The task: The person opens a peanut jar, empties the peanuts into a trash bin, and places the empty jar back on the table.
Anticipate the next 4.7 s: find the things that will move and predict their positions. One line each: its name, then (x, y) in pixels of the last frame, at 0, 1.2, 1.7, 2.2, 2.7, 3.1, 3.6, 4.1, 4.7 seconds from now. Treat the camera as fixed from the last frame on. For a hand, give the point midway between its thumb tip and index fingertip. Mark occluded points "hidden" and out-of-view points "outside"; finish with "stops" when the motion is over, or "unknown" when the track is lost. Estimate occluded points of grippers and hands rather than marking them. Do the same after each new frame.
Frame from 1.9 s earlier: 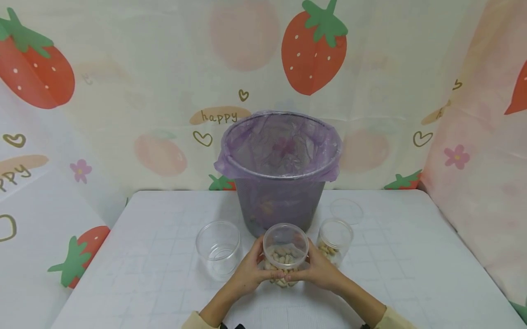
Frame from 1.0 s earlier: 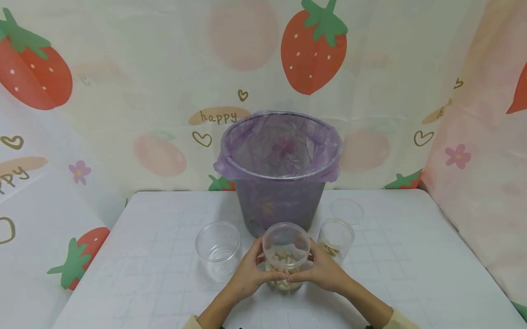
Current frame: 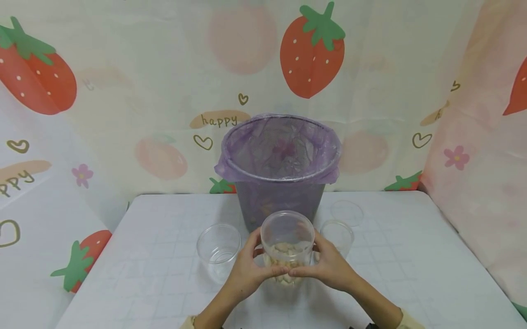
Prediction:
right hand: (287, 241) (290, 234) (297, 223) (285, 224) (276, 229) (276, 228) (276, 229) (277, 244) (271, 228)

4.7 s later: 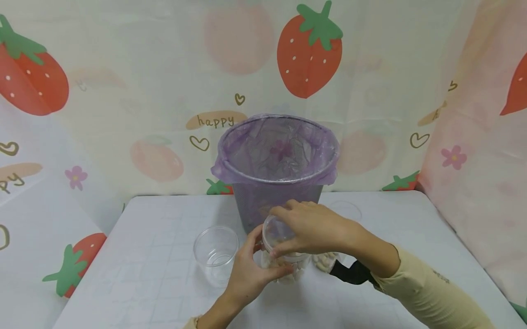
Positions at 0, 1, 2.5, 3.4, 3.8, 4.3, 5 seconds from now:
right hand: (268, 230) (264, 230) (281, 242) (277, 238) stops

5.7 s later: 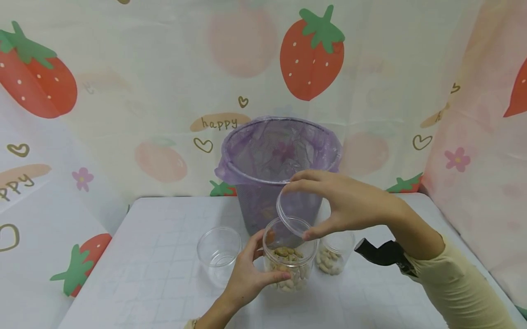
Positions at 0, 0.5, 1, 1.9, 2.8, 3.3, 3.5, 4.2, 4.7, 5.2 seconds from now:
clear round plastic jar lid: (303, 211) (321, 187) (341, 169) (375, 158) (376, 163) (377, 171) (377, 174) (377, 189) (381, 198) (384, 207)
right hand: (288, 214) (304, 188) (325, 170) (348, 156) (355, 158) (356, 165) (356, 168) (358, 181) (362, 190) (366, 199)

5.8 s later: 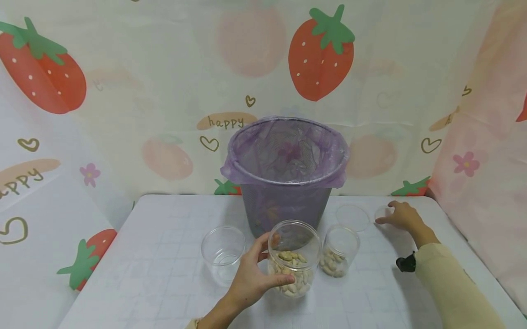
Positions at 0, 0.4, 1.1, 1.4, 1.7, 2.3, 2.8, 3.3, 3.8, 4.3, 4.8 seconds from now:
right hand: (372, 210) (372, 211) (373, 210) (375, 206) (376, 200) (369, 185) (361, 174) (351, 162) (341, 154) (336, 155) (334, 153)

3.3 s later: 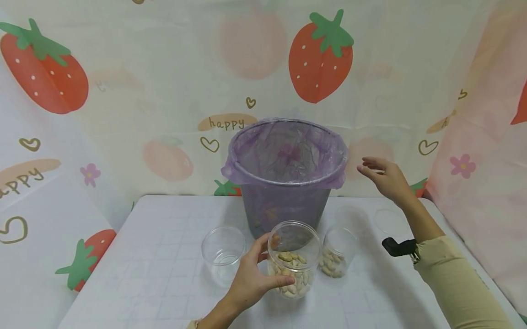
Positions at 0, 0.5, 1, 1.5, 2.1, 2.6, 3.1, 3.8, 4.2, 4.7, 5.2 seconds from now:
large clear plastic peanut jar: (293, 260) (293, 261) (294, 261) (295, 262) (295, 263) (292, 262) (288, 258) (267, 238) (257, 226) (239, 207) (215, 187)
left hand: (282, 247) (282, 247) (282, 248) (283, 248) (283, 249) (281, 249) (277, 249) (257, 230) (246, 219) (228, 200) (207, 177)
right hand: (350, 163) (340, 155) (335, 156) stops

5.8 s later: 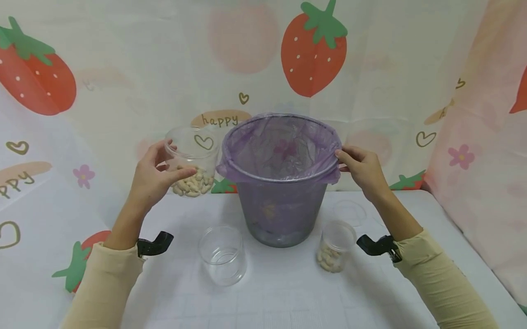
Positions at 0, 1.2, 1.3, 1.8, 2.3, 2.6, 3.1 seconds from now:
large clear plastic peanut jar: (192, 163) (180, 125) (181, 125) (195, 126) (203, 127) (205, 126) (209, 125)
left hand: (188, 155) (186, 130) (187, 129) (199, 129) (208, 130) (211, 130) (216, 130)

